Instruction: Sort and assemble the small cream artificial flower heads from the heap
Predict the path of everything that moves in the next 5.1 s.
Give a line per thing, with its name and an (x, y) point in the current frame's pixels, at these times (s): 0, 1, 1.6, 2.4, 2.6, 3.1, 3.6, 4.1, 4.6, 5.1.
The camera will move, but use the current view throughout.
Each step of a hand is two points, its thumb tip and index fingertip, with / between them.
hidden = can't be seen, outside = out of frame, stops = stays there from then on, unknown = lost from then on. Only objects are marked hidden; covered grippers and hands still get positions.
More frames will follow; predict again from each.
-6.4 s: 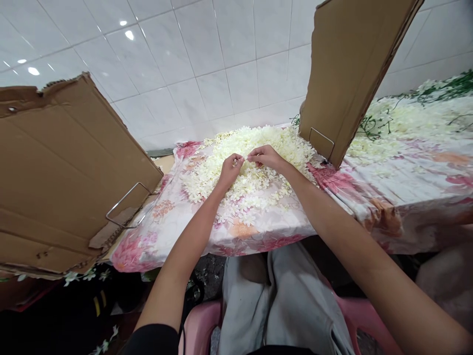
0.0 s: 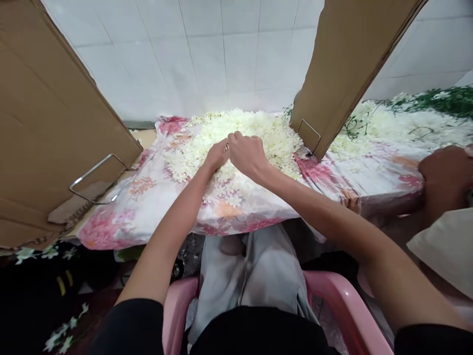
small cream artificial flower head: (228, 146) (236, 142) stops
left hand: (230, 151)/(231, 149) (237, 144)/(233, 144) (236, 144)/(234, 149) (235, 140)/(234, 146) (240, 143)/(235, 146) (239, 141)/(237, 149) (237, 143)/(237, 146) (237, 144)/(234, 151) (240, 143)/(237, 146) (240, 139)/(232, 147)
right hand: (229, 147)/(227, 145) (239, 140)/(236, 143) (236, 139)/(237, 146) (233, 141)/(235, 143) (232, 142)/(236, 145) (240, 143)/(239, 141) (239, 145)/(236, 143) (239, 144)/(238, 145) (234, 142)/(238, 146) (238, 144)/(238, 145)

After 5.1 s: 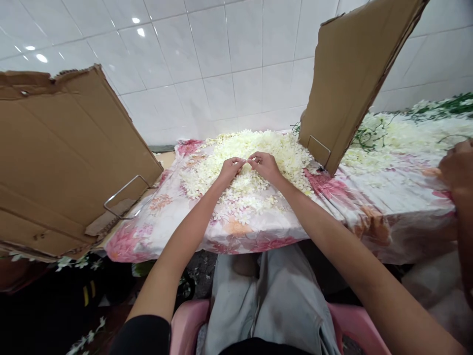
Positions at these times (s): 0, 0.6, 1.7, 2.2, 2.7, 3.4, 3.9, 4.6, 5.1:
left hand: (250, 157)/(243, 165) (250, 157)/(243, 166) (239, 157)/(243, 160) (247, 161)/(240, 152) (252, 161)/(248, 163) (249, 164)/(249, 167) (248, 163)/(248, 166) (248, 163)/(247, 168) (251, 165)/(247, 171)

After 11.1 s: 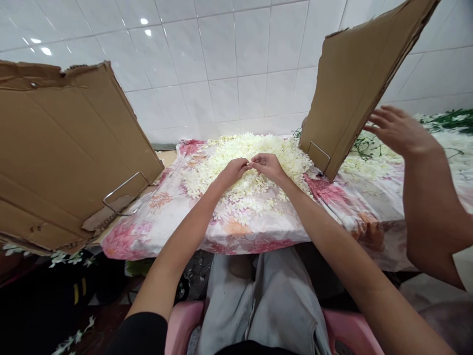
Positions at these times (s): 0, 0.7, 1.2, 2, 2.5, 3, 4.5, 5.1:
left hand: (252, 166)/(245, 171) (256, 162)/(249, 170) (254, 164)/(252, 170) (247, 169)/(254, 154) (252, 170)/(253, 168) (251, 165)/(247, 171) stops

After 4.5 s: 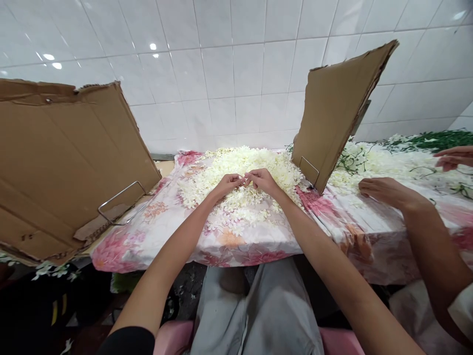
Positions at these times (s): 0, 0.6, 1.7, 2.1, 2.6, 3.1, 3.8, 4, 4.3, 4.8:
right hand: (242, 174)/(246, 183) (245, 178)/(246, 179) (242, 181)/(247, 183) (244, 180)/(245, 181) (246, 180)/(241, 177) (246, 180)/(244, 173) (245, 175)/(246, 176) (244, 175)/(245, 176) (244, 178)/(246, 176) (245, 183)/(248, 177)

